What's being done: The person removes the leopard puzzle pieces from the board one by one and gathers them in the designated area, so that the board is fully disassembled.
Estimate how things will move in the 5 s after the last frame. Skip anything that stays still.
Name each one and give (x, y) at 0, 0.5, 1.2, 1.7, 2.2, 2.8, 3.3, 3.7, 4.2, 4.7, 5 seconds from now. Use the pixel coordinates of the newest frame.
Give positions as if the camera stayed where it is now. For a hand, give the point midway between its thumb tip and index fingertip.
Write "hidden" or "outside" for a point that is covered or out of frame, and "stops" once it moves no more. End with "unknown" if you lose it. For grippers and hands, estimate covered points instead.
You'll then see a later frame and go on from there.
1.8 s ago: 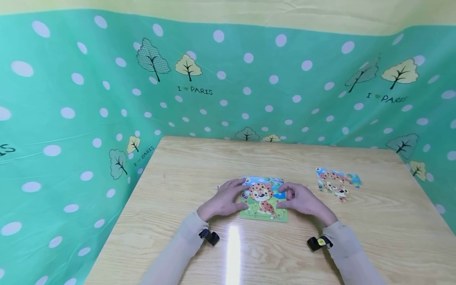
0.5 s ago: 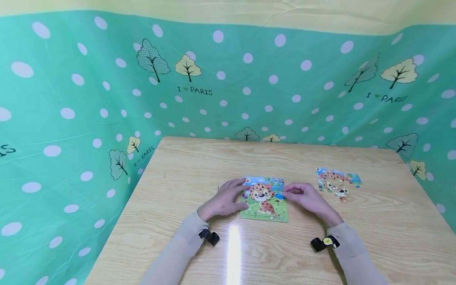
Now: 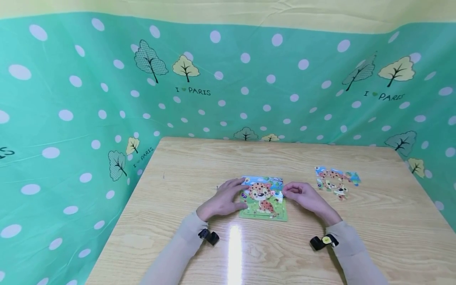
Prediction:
blue and green puzzle piece: (276, 196) (276, 196) (276, 195) (276, 193) (278, 192) (290, 189) (304, 186) (312, 185) (324, 184) (336, 185) (343, 184)
right hand: (281, 194) (281, 199) (279, 194) (281, 192) (282, 189) (296, 184) (310, 181) (319, 180) (329, 178) (340, 178) (349, 178)

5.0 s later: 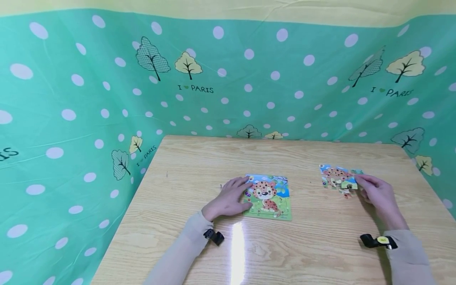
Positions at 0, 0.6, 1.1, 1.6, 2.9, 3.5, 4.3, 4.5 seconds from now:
blue and green puzzle piece: (348, 183) (365, 185) (367, 192) (366, 192) hidden (367, 192) stops
right hand: (355, 176) (375, 180) (383, 187) (382, 186) (342, 177) (324, 180) (306, 183) (299, 184)

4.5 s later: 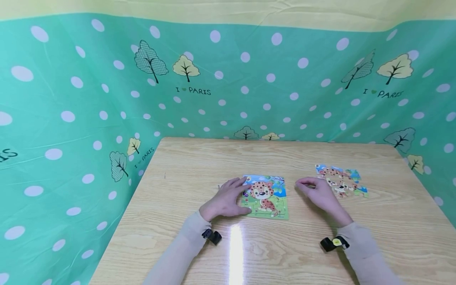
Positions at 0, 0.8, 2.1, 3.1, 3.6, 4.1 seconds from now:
right hand: (295, 184) (270, 191) (248, 206) (248, 205) (251, 201) (252, 199)

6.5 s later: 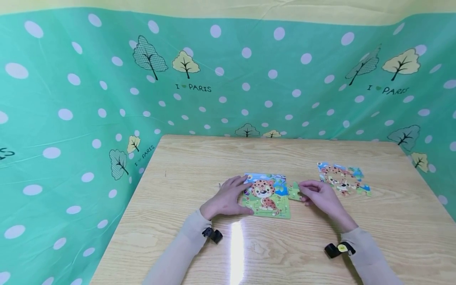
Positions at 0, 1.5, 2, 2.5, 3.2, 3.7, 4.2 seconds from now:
green grass corner puzzle piece: (296, 192) (327, 195) (330, 196) (329, 198) (330, 197) (331, 195) hidden
right hand: (298, 187) (328, 189) (331, 192) (330, 195) (333, 195) (334, 193) (316, 193)

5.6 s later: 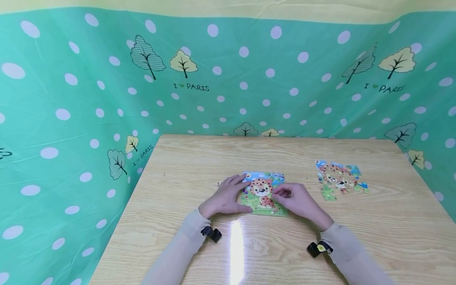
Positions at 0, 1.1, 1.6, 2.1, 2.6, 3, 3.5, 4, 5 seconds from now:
leopard body puzzle piece: (266, 203) (266, 203) (266, 203) (266, 203) (266, 203) (266, 203) (265, 203) (265, 203) (287, 192)
right hand: (270, 199) (261, 207) (262, 208) (263, 208) (264, 208) (265, 207) (265, 205) (266, 201) (291, 189)

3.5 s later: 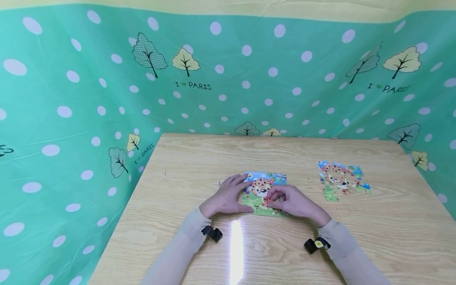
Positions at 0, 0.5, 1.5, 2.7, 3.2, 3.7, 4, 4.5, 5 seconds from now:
leopard body puzzle piece: (266, 203) (267, 203) (289, 193) (324, 190) (348, 184) (349, 201) stops
right hand: (266, 205) (268, 201) (293, 189) (331, 183) (352, 179) (355, 195) (354, 195) (356, 192) (351, 190)

